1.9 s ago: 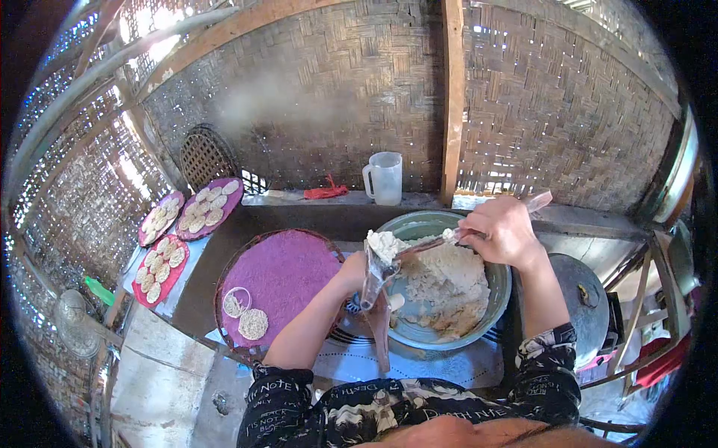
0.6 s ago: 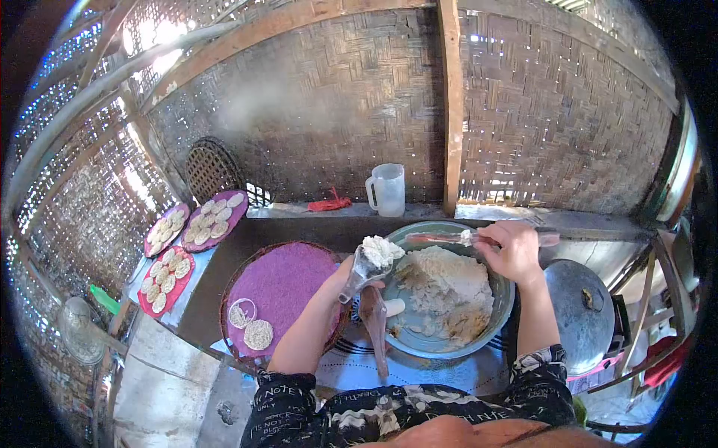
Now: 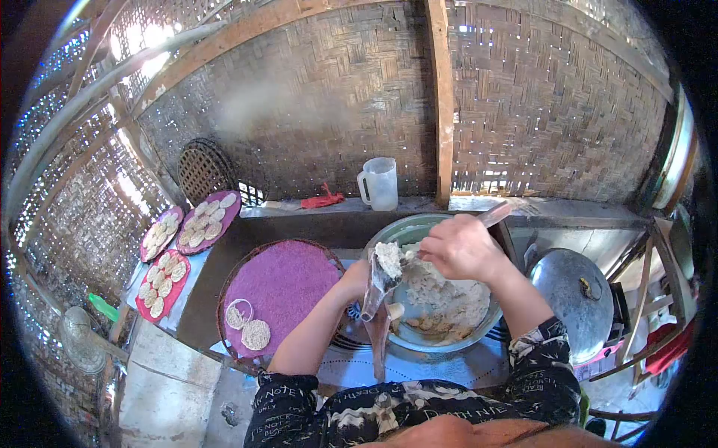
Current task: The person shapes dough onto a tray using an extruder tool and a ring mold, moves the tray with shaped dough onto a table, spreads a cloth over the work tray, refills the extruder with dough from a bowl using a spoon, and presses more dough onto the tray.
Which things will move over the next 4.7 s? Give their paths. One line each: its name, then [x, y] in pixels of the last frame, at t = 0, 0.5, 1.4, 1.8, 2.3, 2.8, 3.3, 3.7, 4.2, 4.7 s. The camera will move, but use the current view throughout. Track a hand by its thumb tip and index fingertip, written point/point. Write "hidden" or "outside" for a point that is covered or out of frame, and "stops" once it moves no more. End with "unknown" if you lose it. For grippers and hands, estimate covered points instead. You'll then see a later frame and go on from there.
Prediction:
dark extruder barrel with two handles: [379, 278] [378, 250] [390, 244] [315, 241] [273, 309] [227, 311] [183, 292] [188, 289] [207, 297] [212, 305]
wooden extruder plunger with white piston: [379, 325] [394, 299] [404, 291] [379, 277] [343, 289] [209, 304] [203, 279] [192, 271] [212, 281] [216, 291]
flat wooden spoon: [477, 223] [453, 211] [429, 261] [442, 285] hidden hidden hidden hidden hidden hidden
left hand: [393, 281]/[392, 267] [388, 257]/[385, 238] [392, 244]/[383, 235] [351, 248]/[345, 233] [292, 330]/[288, 278] [239, 322]/[232, 306] [190, 307]/[186, 272] [153, 255]/[167, 232] [173, 258]/[179, 253] [185, 264]/[191, 265]
right hand: [431, 257]/[433, 251] [463, 228]/[467, 221] [438, 271]/[439, 266] [432, 286]/[435, 275] [367, 273]/[327, 269] [222, 338]/[204, 291] [203, 305]/[221, 302] [213, 283]/[225, 297] [229, 295]/[246, 308] [228, 308]/[244, 316]

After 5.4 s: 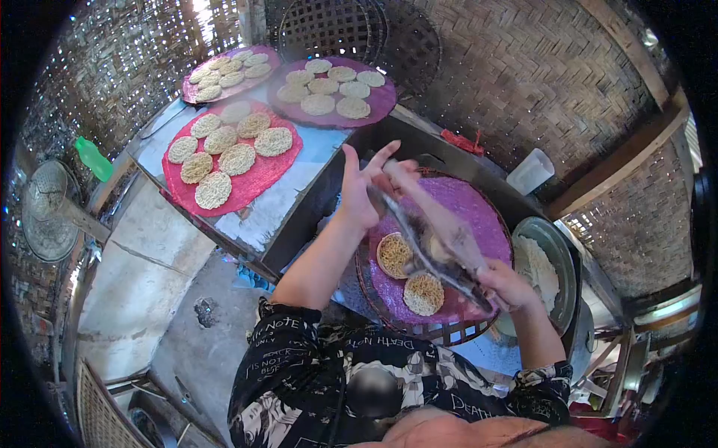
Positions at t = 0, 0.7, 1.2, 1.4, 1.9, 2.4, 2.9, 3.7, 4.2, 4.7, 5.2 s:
dark extruder barrel with two handles: [424, 251] [321, 249] [328, 249] [328, 250] [336, 248] [339, 250] [341, 249] [384, 221] [414, 201] [424, 203] [417, 189]
wooden extruder plunger with white piston: [451, 233] [282, 212] [292, 216] [291, 216] [301, 217] [303, 217] [305, 218] [338, 213] [442, 192] [441, 191] [430, 175]
white plastic ring mold: [396, 255] [401, 255] [402, 254] [401, 253] [408, 246] [402, 252] [414, 236] [411, 212] [405, 215] stops
left hand: [353, 143]/[397, 149] [295, 199]/[322, 194] [307, 205]/[330, 195] [314, 204]/[330, 197] [323, 212]/[334, 195] [317, 210]/[335, 195] [329, 216]/[337, 196] [359, 227]/[352, 202] [357, 87]/[409, 94] [360, 118]/[396, 117] [352, 105]/[385, 104]
right hand: [477, 270]/[460, 269] [423, 248]/[427, 249] [425, 248]/[427, 246] [424, 245]/[425, 244] [430, 244]/[432, 243] [425, 248]/[427, 247] [434, 236]/[436, 236] [427, 207]/[434, 204] [467, 207]/[436, 237] [467, 207]/[456, 238] [454, 196]/[455, 221]

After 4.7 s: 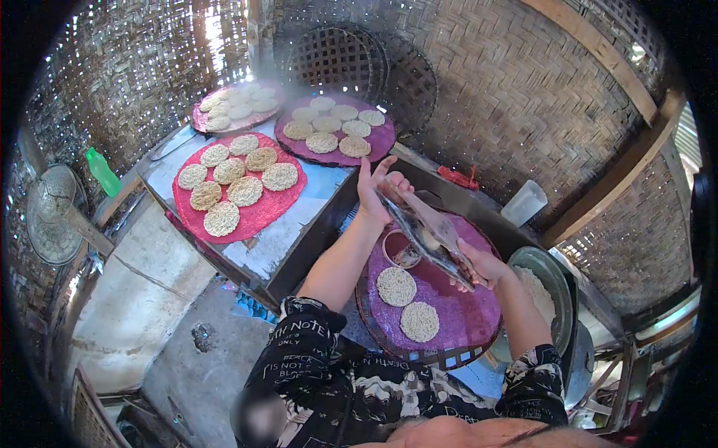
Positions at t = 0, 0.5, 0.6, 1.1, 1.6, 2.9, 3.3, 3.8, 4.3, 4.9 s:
dark extruder barrel with two handles: [420, 237] [413, 224] [417, 227] [412, 239] [415, 236] [297, 292] [356, 326] [534, 333] [566, 345] [581, 319]
wooden extruder plunger with white piston: [435, 226] [426, 212] [431, 214] [423, 227] [429, 230] [274, 274] [335, 304] [557, 327] [600, 362] [600, 314]
white plastic ring mold: [402, 249] [402, 249] [402, 249] [402, 249] [402, 249] [455, 279] [460, 322] [452, 319] stops
left hand: [362, 158]/[394, 158] [355, 145]/[385, 145] [359, 151]/[389, 152] [352, 154]/[381, 159] [361, 157]/[397, 162] [312, 259]/[295, 258] [360, 311]/[362, 302] [528, 339]/[525, 336] [552, 347]/[559, 340] [594, 316]/[592, 302]
right hand: [460, 240]/[450, 269] [448, 230]/[449, 254] [453, 233]/[457, 256] [442, 245]/[446, 267] [453, 251]/[451, 270] [476, 276]/[478, 276] [479, 315]/[481, 315] [565, 325]/[587, 292] [603, 353]/[618, 332] [561, 333]/[563, 319]

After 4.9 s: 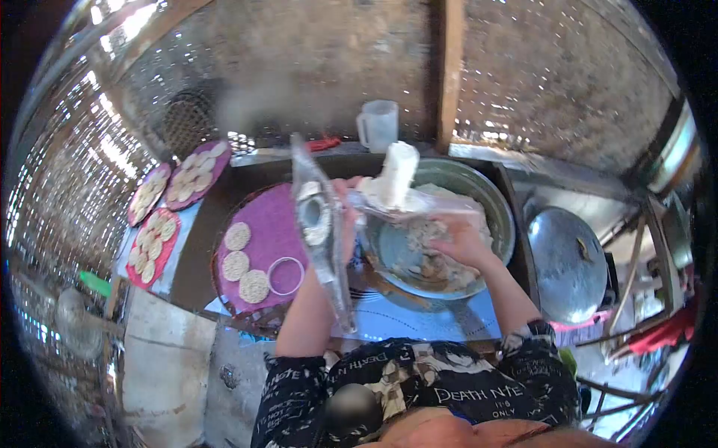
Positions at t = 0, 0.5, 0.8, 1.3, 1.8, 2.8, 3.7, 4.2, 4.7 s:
dark extruder barrel with two handles: [316, 224] [299, 253] [300, 259] [298, 264] [357, 237] [374, 216] [357, 209] [385, 223] [373, 218]
wooden extruder plunger with white piston: [395, 198] [369, 244] [371, 249] [358, 275] [375, 275] [387, 268] [383, 258] [386, 276] [385, 272]
flat wooden spoon: hidden [496, 240] [485, 268] [479, 282] [492, 246] [479, 166] [461, 185] stops
left hand: [358, 209]/[349, 192] [326, 255]/[317, 227] [308, 270]/[301, 248] [304, 275]/[301, 258] [368, 228]/[366, 221] [393, 212]/[392, 199] [391, 222]/[390, 196] [396, 226]/[394, 206] [393, 229]/[391, 205]
right hand: [431, 244]/[436, 224] [502, 241]/[501, 237] [497, 266]/[498, 265] [493, 277]/[492, 278] [515, 249]/[506, 237] [503, 177]/[507, 168] [480, 191]/[484, 177] [474, 187]/[477, 175] [490, 183]/[492, 168]

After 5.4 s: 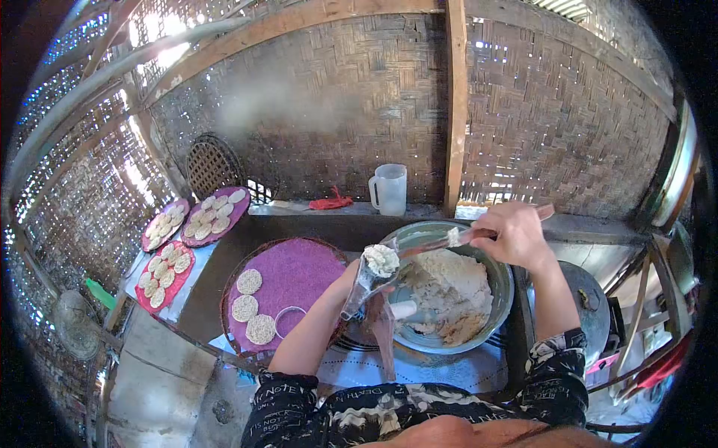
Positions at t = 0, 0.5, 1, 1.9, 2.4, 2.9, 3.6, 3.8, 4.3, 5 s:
dark extruder barrel with two handles: [371, 274] [387, 287] [398, 259] [401, 252] [383, 257] [356, 237] [330, 234] [371, 246] [280, 254] [264, 319]
wooden extruder plunger with white piston: [383, 321] [387, 335] [414, 302] [420, 295] [406, 294] [378, 300] [393, 255] [404, 231] [346, 315] [297, 312]
flat wooden spoon: [462, 236] [456, 246] [440, 253] [446, 262] [454, 264] [438, 269] [456, 294] [457, 294] [457, 326] [457, 326]
left hand: [390, 282]/[392, 263] [400, 293]/[401, 276] [402, 258]/[399, 245] [400, 248]/[398, 239] [387, 235]/[393, 231] [351, 257]/[360, 259] [360, 237]/[358, 226] [379, 237]/[367, 209] [290, 281]/[299, 273] [280, 336]/[281, 309]
right hand: [480, 240]/[486, 230] [438, 269]/[442, 260] [449, 266]/[455, 259] [453, 271]/[463, 267] [458, 276]/[466, 271] [441, 279]/[446, 271] [462, 304]/[464, 303] [464, 300]/[465, 302] [417, 303]/[355, 317] [295, 342]/[300, 279]

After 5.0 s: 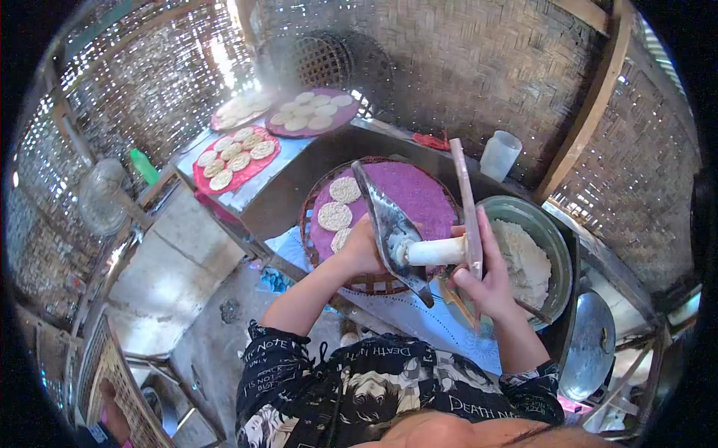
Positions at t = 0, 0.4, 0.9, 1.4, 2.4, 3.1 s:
dark extruder barrel with two handles: [394, 239] [377, 224] [345, 196] [391, 229] [392, 222] [379, 226]
wooden extruder plunger with white piston: [467, 244] [396, 218] [387, 191] [421, 216] [407, 212] [397, 223]
left hand: [408, 263]/[417, 233] [386, 249]/[387, 230] [317, 163]/[357, 120] [351, 150]/[377, 159] [349, 157]/[360, 174] [340, 167]/[356, 182]
right hand: [455, 276]/[478, 212] [384, 266]/[401, 208] [421, 225]/[387, 242] [449, 231]/[426, 268] [430, 227]/[435, 249] [418, 239]/[427, 261]

